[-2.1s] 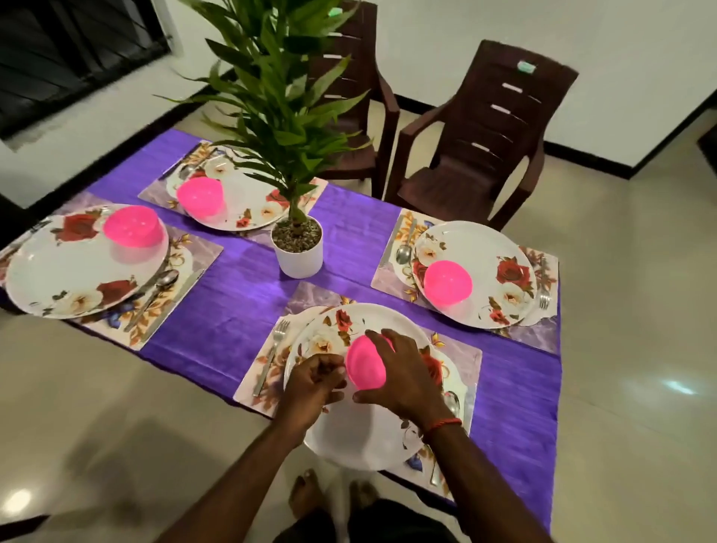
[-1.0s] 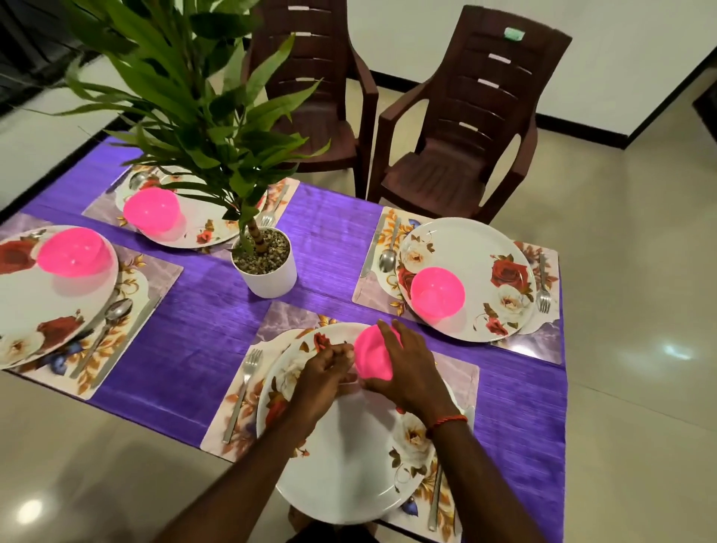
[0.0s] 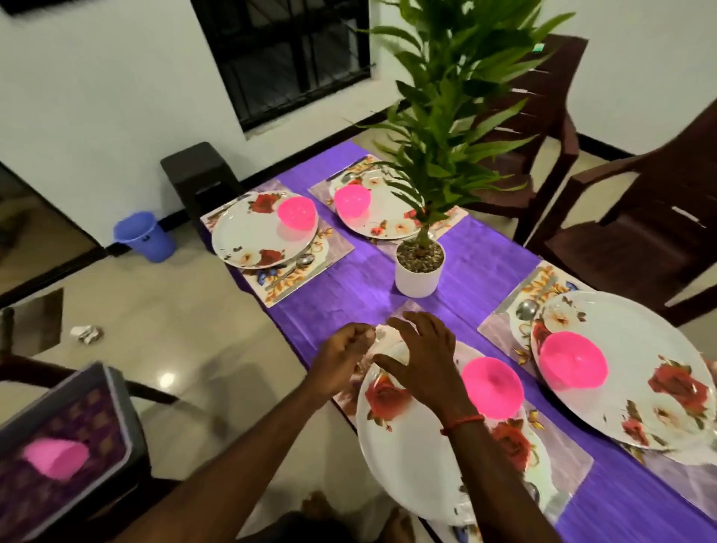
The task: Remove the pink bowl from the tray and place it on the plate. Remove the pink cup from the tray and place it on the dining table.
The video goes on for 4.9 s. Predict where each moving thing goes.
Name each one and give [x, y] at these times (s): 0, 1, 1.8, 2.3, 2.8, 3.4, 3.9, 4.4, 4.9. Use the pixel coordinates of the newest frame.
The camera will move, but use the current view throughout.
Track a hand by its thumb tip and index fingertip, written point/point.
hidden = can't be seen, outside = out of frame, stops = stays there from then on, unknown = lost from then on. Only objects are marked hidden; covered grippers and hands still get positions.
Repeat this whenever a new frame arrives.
translucent pink cup: hidden hidden hidden hidden hidden [66, 406] [38, 357] [113, 307] [202, 249]
translucent pink cup: hidden [50, 457] [50, 457] [50, 457] [48, 459] [25, 419] outside [72, 305] [170, 242]
left hand: [371, 329]/[374, 332] [48, 363]/[85, 355] outside/[3, 396] outside/[7, 451] [9, 465]/[31, 469] [3, 426]/outside outside [63, 324]/[65, 282] [169, 266]/[171, 223]
right hand: [377, 355]/[388, 324] [97, 398]/[91, 362] [18, 415]/[0, 399] [52, 448]/[47, 430] [65, 463]/[27, 459] [3, 389]/[10, 388] outside [17, 311]/[33, 269] [118, 239]/[138, 194]

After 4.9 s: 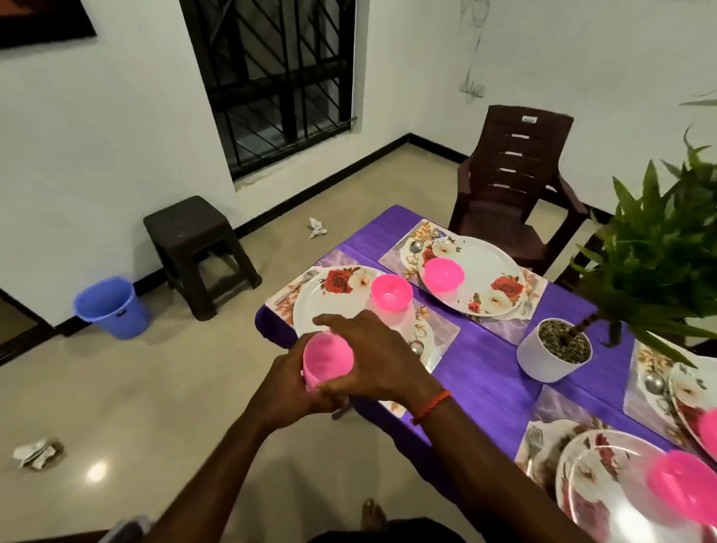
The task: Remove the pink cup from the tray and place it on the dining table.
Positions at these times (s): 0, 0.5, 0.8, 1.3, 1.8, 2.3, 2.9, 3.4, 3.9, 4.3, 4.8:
translucent pink cup: [329, 357] [381, 326] [425, 284] [446, 301] [437, 311] stops
translucent pink cup: hidden hidden hidden [384, 315] [368, 318] [325, 302] [199, 277] [181, 238] [189, 187] [215, 167] [247, 128]
translucent pink cup: [324, 364] [379, 329] [386, 321] [382, 321] [366, 324] [322, 311] [199, 293] [173, 255] [180, 211] [206, 186] [246, 169]
left hand: [346, 402]/[328, 340] [402, 352]/[389, 299] [404, 345]/[393, 294] [404, 338]/[386, 292] [386, 341]/[372, 294] [343, 317]/[320, 284] [205, 290]/[194, 264] [177, 246]/[175, 224] [185, 201]/[181, 179] [207, 181]/[211, 158] [237, 165]/[254, 146]
right hand: [314, 386]/[317, 316] [385, 345]/[383, 284] [424, 288]/[439, 235] [438, 303]/[456, 263] [424, 308]/[446, 271] [313, 312]/[316, 275] [170, 287]/[187, 257] [158, 243]/[172, 210] [168, 179]/[176, 150] [194, 159]/[207, 130] [234, 116]/[261, 101]

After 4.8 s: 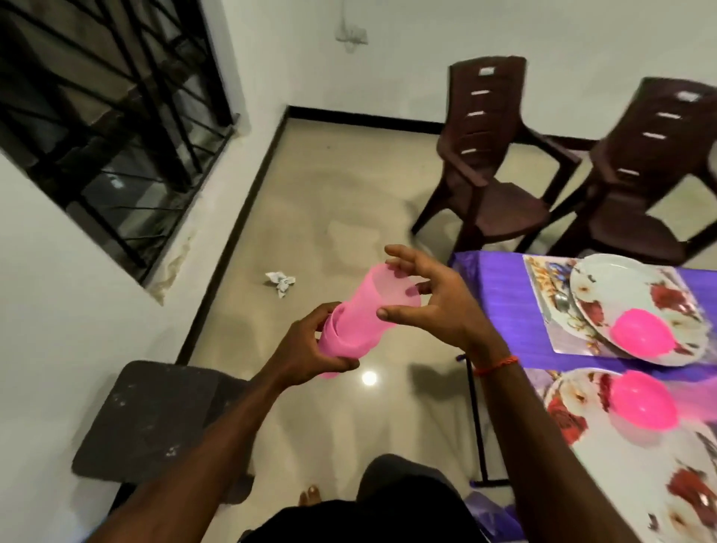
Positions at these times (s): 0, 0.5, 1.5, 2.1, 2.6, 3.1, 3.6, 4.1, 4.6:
translucent pink cup: [378, 305] [526, 233] [598, 315] stops
translucent pink cup: hidden [434, 257] [523, 226] [530, 221] [483, 178] [478, 136] [527, 117] [601, 100] [657, 117]
translucent pink cup: [338, 341] [427, 265] [515, 232] [520, 227] [469, 185] [454, 150] [497, 134] [549, 135] [610, 145]
left hand: [359, 362]/[347, 304] [435, 283]/[434, 238] [519, 244]/[524, 219] [524, 243]/[532, 212] [480, 199]/[490, 173] [462, 161]/[477, 141] [498, 144]/[516, 133] [547, 144]/[569, 131] [607, 145]/[634, 148]
right hand: [379, 312]/[389, 245] [533, 228]/[569, 190] [576, 300]/[620, 293] [584, 268]/[627, 259] [467, 178]/[491, 156] [465, 134]/[495, 116] [515, 119]/[548, 110] [596, 104]/[631, 108] [646, 122]/[693, 141]

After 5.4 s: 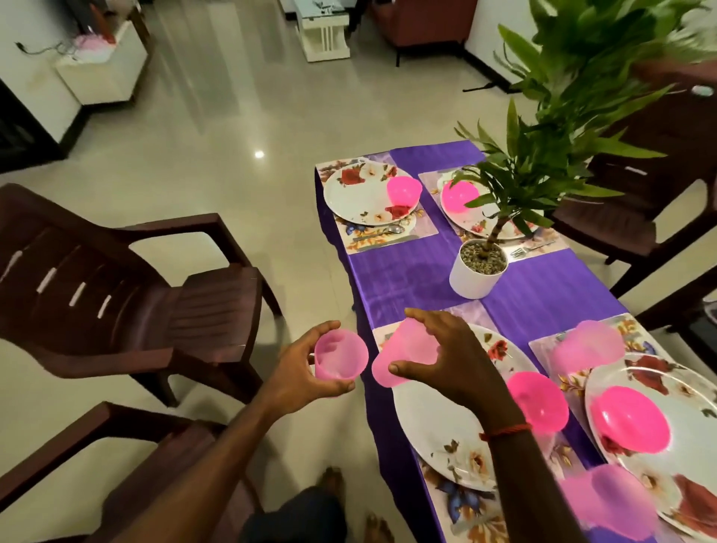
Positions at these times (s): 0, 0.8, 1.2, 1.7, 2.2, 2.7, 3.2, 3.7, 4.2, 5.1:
translucent pink cup: [404, 352] [379, 231] [403, 192] [421, 197] [421, 204] stops
translucent pink cup: [339, 356] [316, 227] [333, 190] [339, 163] [346, 164] [348, 152] [339, 126] [332, 106] [322, 91] [328, 56]
left hand: [353, 385]/[338, 322] [322, 246]/[323, 208] [337, 202]/[340, 175] [343, 172]/[344, 153] [347, 174]/[352, 155] [348, 160]/[357, 143] [336, 141]/[349, 120] [334, 120]/[341, 93] [319, 106]/[328, 96] [325, 70]/[335, 60]
right hand: [390, 366]/[407, 307] [357, 238]/[385, 200] [383, 194]/[414, 161] [404, 194]/[434, 174] [404, 200]/[432, 181] [396, 162]/[424, 146] [331, 137]/[343, 108] [319, 106]/[337, 91] [310, 88]/[327, 71] [317, 52]/[331, 37]

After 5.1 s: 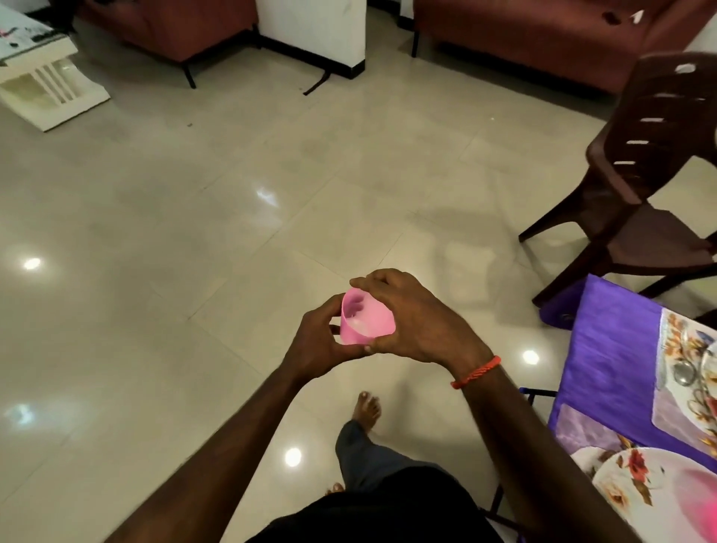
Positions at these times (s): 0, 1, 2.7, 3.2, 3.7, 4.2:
translucent pink cup: [365, 318] [459, 158] [698, 162] outside outside outside
left hand: [373, 346]/[358, 298] [461, 180]/[472, 152] [668, 177]/[701, 177] [714, 196]/outside outside outside
right hand: [360, 344]/[353, 278] [447, 159]/[467, 137] [687, 135]/outside outside outside outside

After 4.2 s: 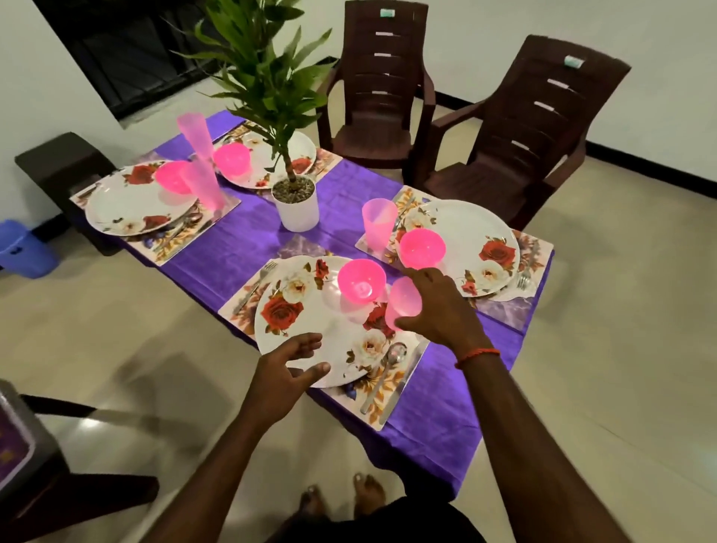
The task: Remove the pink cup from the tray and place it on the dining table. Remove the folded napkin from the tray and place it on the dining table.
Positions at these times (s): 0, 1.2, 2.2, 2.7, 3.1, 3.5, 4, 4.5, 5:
left hand: [328, 367]/[320, 336] [316, 343]/[309, 317] [62, 364]/[68, 349] outside outside outside outside outside outside
right hand: [394, 325]/[407, 266] [392, 301]/[414, 250] [109, 378]/[86, 343] outside outside outside outside outside outside

